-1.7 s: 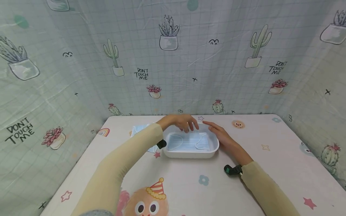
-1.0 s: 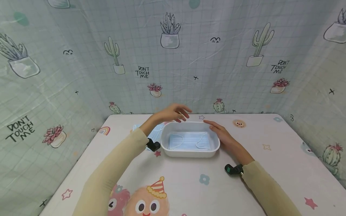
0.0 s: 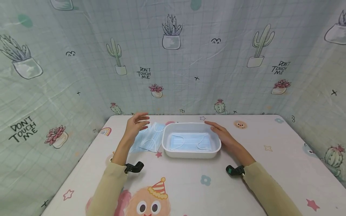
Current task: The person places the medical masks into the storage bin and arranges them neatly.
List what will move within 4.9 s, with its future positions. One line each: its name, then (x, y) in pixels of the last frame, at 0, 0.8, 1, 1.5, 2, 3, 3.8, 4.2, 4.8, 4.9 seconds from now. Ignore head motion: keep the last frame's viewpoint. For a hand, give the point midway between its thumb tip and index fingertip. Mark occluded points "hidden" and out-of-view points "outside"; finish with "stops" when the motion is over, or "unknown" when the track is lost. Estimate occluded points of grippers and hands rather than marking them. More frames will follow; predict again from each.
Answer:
left hand: (146, 117) (146, 127) (147, 128) (147, 132) (148, 133) (147, 135) stops

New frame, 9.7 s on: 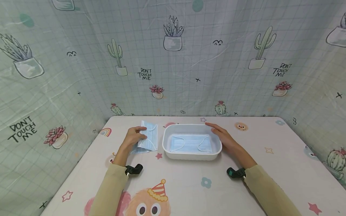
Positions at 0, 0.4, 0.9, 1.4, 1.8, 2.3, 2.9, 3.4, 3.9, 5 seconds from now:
light blue medical mask: (148, 136) (148, 136) (148, 134) (146, 133) (146, 131) (147, 129) (147, 127) (149, 125) stops
left hand: (144, 133) (144, 133) (143, 131) (142, 129) (142, 127) (142, 125) (143, 123) (144, 122) stops

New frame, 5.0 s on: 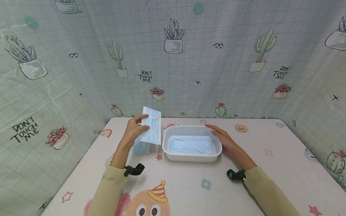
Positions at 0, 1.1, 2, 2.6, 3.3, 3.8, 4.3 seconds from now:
light blue medical mask: (151, 125) (153, 125) (157, 126) (156, 125) (156, 125) (157, 126) (161, 126)
left hand: (146, 121) (148, 121) (152, 121) (152, 121) (152, 121) (153, 122) (157, 122)

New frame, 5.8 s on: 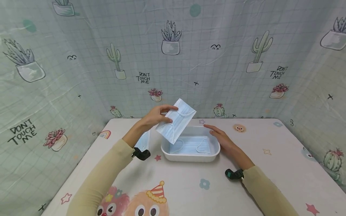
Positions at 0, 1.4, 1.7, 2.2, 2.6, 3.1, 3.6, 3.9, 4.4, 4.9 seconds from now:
light blue medical mask: (176, 121) (188, 133) (190, 136) (190, 142) (190, 145) stops
left hand: (174, 116) (189, 126) (190, 130) (193, 137) (192, 139) (190, 137) (190, 137) (189, 136) (189, 134) (188, 130)

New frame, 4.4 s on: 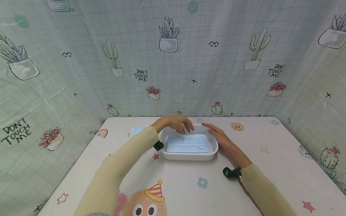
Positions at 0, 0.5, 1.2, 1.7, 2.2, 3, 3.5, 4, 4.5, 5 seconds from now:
light blue medical mask: (137, 131) (137, 131) (137, 131) (137, 131) (137, 131) (134, 144) (131, 145) (131, 145) (128, 145) (126, 146)
left hand: (187, 132) (186, 129) (136, 123) (125, 132) (127, 137) (127, 139) (128, 139) stops

